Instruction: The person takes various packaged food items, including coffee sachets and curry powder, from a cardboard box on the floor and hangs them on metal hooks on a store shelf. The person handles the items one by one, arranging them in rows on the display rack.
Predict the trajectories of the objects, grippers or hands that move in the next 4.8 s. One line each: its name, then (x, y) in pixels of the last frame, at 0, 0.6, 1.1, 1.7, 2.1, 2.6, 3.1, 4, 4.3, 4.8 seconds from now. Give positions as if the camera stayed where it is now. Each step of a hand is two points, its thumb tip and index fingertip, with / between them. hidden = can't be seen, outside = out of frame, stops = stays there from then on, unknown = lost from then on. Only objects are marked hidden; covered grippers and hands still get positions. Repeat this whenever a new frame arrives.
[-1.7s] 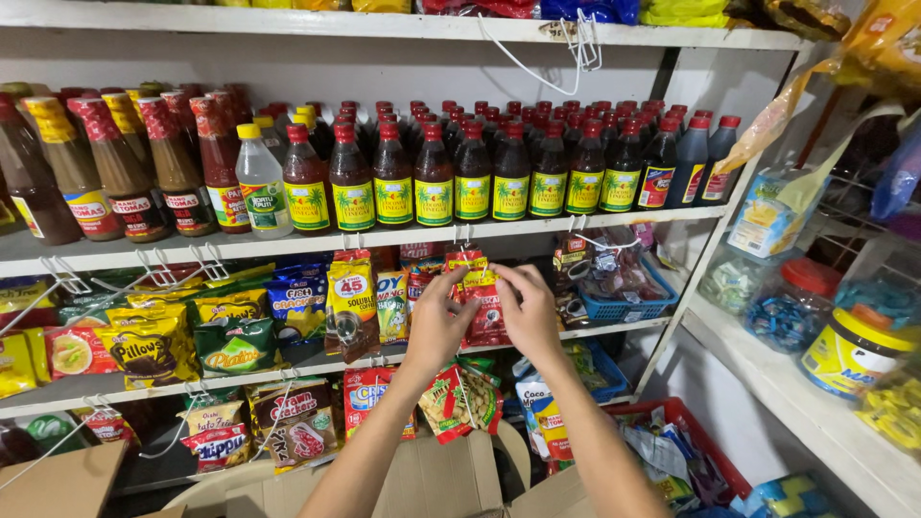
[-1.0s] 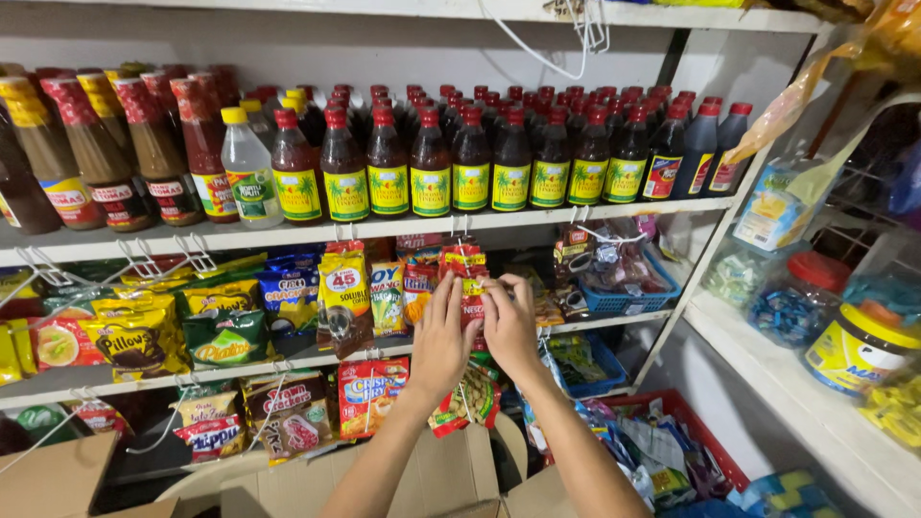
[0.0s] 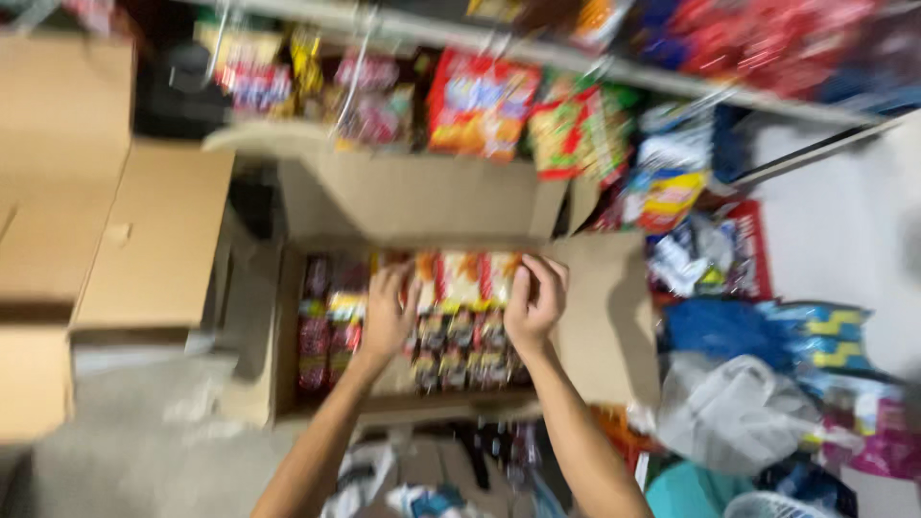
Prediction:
red Nescafe sachet with yellow top: hidden (346, 318) (359, 315) (368, 336) (414, 317) (513, 261) (680, 141) (699, 86) (674, 94) (670, 75)
left hand: (417, 277)/(410, 258) (341, 304)/(347, 301) (353, 316)/(352, 308) (367, 342)/(362, 328) (412, 327)/(412, 311) (501, 245)/(493, 242) (720, 134)/(695, 97) (785, 139)/(794, 43) (754, 141)/(779, 50) (746, 138)/(765, 41)
right hand: (522, 266)/(527, 255) (382, 312)/(384, 317) (354, 310)/(357, 304) (376, 340)/(378, 335) (425, 320)/(433, 307) (539, 273)/(556, 246) (750, 187)/(810, 130) (833, 113)/(877, 53) (783, 102)/(812, 61) (779, 101)/(813, 50)

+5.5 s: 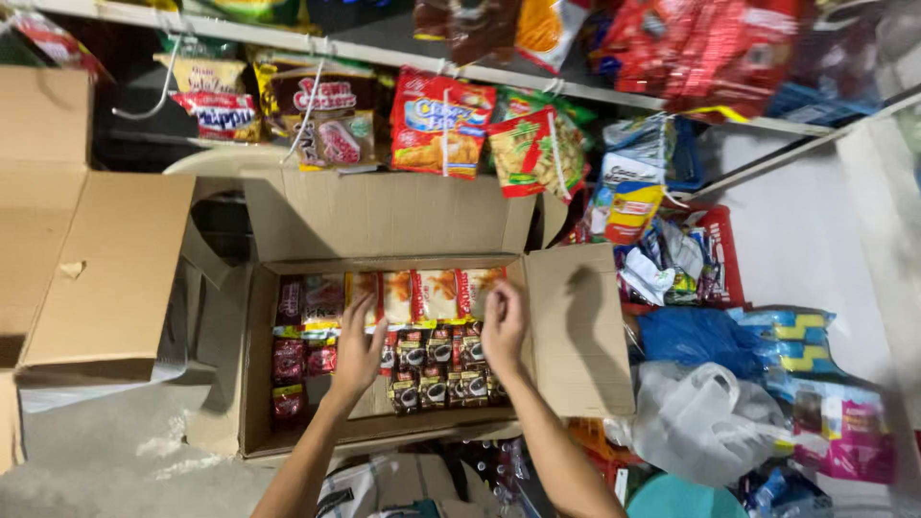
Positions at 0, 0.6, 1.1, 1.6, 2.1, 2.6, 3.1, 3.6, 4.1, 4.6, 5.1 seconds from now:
red Nescafe sachet with yellow top: (288, 403) (300, 378) (309, 358) (332, 355) (373, 371) (470, 324) (641, 258) (706, 171) (678, 150) (671, 159) (692, 152)
left hand: (384, 321)/(370, 298) (296, 358)/(288, 351) (318, 359)/(313, 355) (315, 352)/(305, 347) (356, 354)/(356, 361) (460, 308)/(461, 299) (637, 223)/(629, 200) (718, 89)/(693, 70) (683, 68)/(669, 56) (671, 96)/(670, 72) (676, 187)/(682, 91)
right hand: (491, 297)/(493, 288) (350, 357)/(351, 354) (325, 352)/(327, 347) (328, 346)/(329, 346) (377, 352)/(379, 357) (489, 307)/(491, 297) (677, 218)/(678, 201) (776, 103)/(768, 89) (735, 76)/(733, 67) (718, 96)/(724, 84) (703, 153)/(742, 89)

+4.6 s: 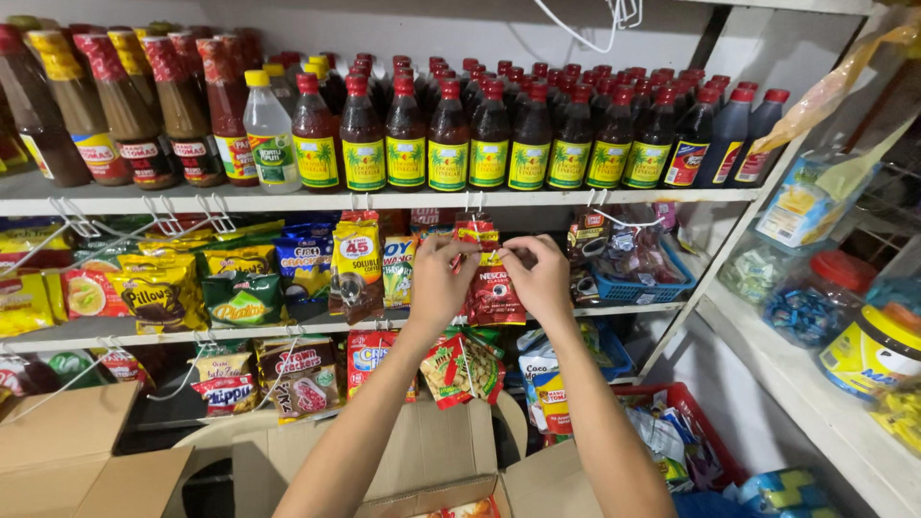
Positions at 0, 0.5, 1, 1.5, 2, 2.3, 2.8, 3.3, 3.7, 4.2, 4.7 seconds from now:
red Nescafe sachet with yellow top: outside outside outside outside outside outside outside outside outside (408, 452) (479, 373)
left hand: (476, 258)/(473, 249) (497, 300)/(472, 252) (463, 329)/(432, 281) outside/(313, 498) outside outside outside outside outside (393, 416)/(399, 414) (460, 317)/(461, 321)
right hand: (503, 252)/(506, 247) (506, 280)/(511, 246) (524, 305)/(542, 275) outside/(420, 512) outside outside outside outside outside (436, 425)/(446, 392) (503, 331)/(503, 306)

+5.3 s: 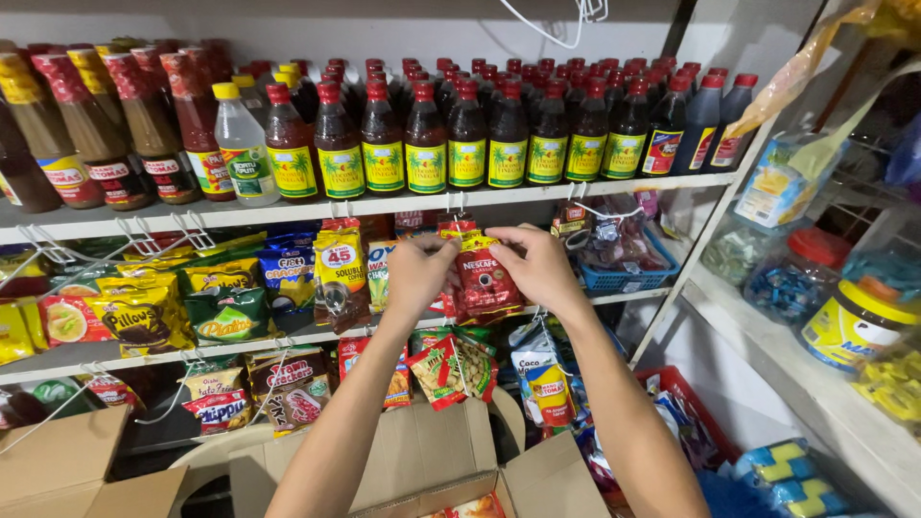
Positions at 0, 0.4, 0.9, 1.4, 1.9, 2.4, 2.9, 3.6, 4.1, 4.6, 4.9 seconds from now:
red Nescafe sachet with yellow top: (486, 276) (488, 280) (486, 277) (441, 331) stops
red Nescafe sachet with yellow top: outside outside outside outside outside outside outside outside outside (326, 450) (327, 352)
left hand: (458, 240)/(458, 251) (456, 247)/(447, 250) (458, 269)/(445, 250) (415, 347)/(405, 326) outside outside outside outside outside (296, 437)/(301, 443) (269, 338)/(279, 342)
right hand: (494, 250)/(492, 231) (500, 258)/(498, 238) (525, 264)/(488, 257) (560, 323)/(543, 308) outside outside outside outside outside (340, 442)/(342, 427) (326, 338)/(325, 333)

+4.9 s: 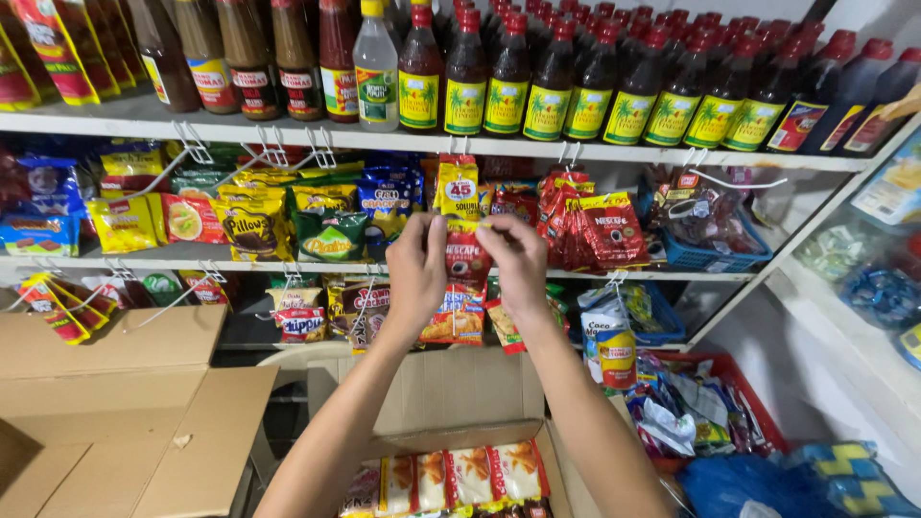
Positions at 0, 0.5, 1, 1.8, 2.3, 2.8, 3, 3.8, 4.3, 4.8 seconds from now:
red Nescafe sachet with yellow top: (465, 252) (459, 207) (461, 204) (469, 214) hidden hidden hidden hidden hidden (470, 253)
red Great Taste coffee sachet: outside outside outside outside outside outside outside outside outside (462, 458)
left hand: (441, 219)/(442, 228) (432, 165)/(435, 183) (439, 173)/(435, 178) (434, 221)/(428, 209) (413, 407)/(413, 405) (409, 515)/(406, 517) outside outside outside (446, 442)/(445, 454)
right hand: (483, 231)/(480, 228) (476, 174)/(473, 174) (476, 177)/(474, 182) (502, 216)/(493, 208) (477, 400)/(479, 392) outside outside outside outside (471, 439)/(466, 440)

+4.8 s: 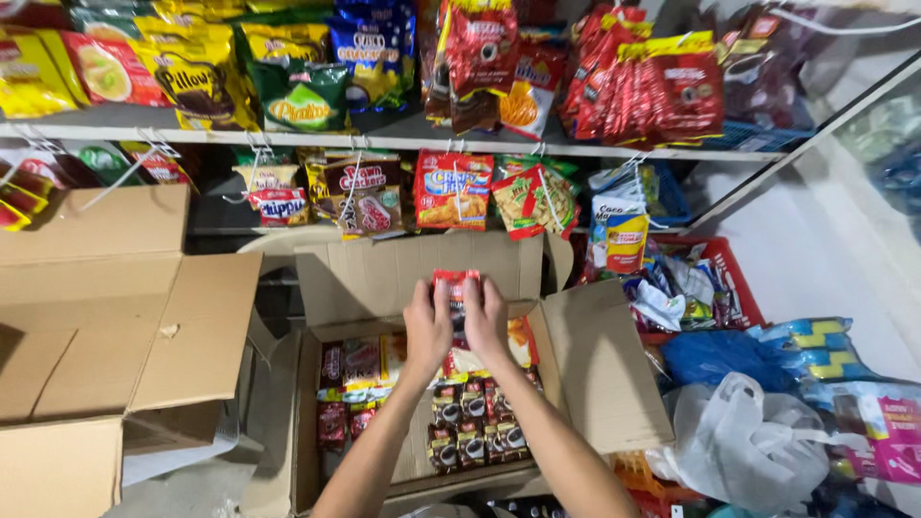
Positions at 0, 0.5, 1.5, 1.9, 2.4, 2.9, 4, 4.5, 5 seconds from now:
red Great Taste coffee sachet: (456, 299) (502, 194) (494, 56) (490, 29) (486, 47) (507, 66) hidden hidden hidden
red Nescafe sachet with yellow top: (392, 342) (392, 342) (392, 342) (392, 342) (392, 342) (392, 342) (392, 342) (380, 364) (394, 391)
left hand: (442, 282)/(440, 295) (482, 160)/(475, 130) (499, 46)/outside (489, 40)/outside (488, 67)/outside (444, 194)/(417, 153) (397, 396)/(386, 383) (392, 399)/(380, 392) (400, 404)/(396, 401)
right hand: (469, 281)/(463, 282) (514, 173)/(527, 121) (507, 27)/outside (502, 24)/outside (500, 44)/outside (498, 185)/(525, 151) (413, 372)/(413, 374) (398, 392)/(400, 392) (417, 417)/(417, 413)

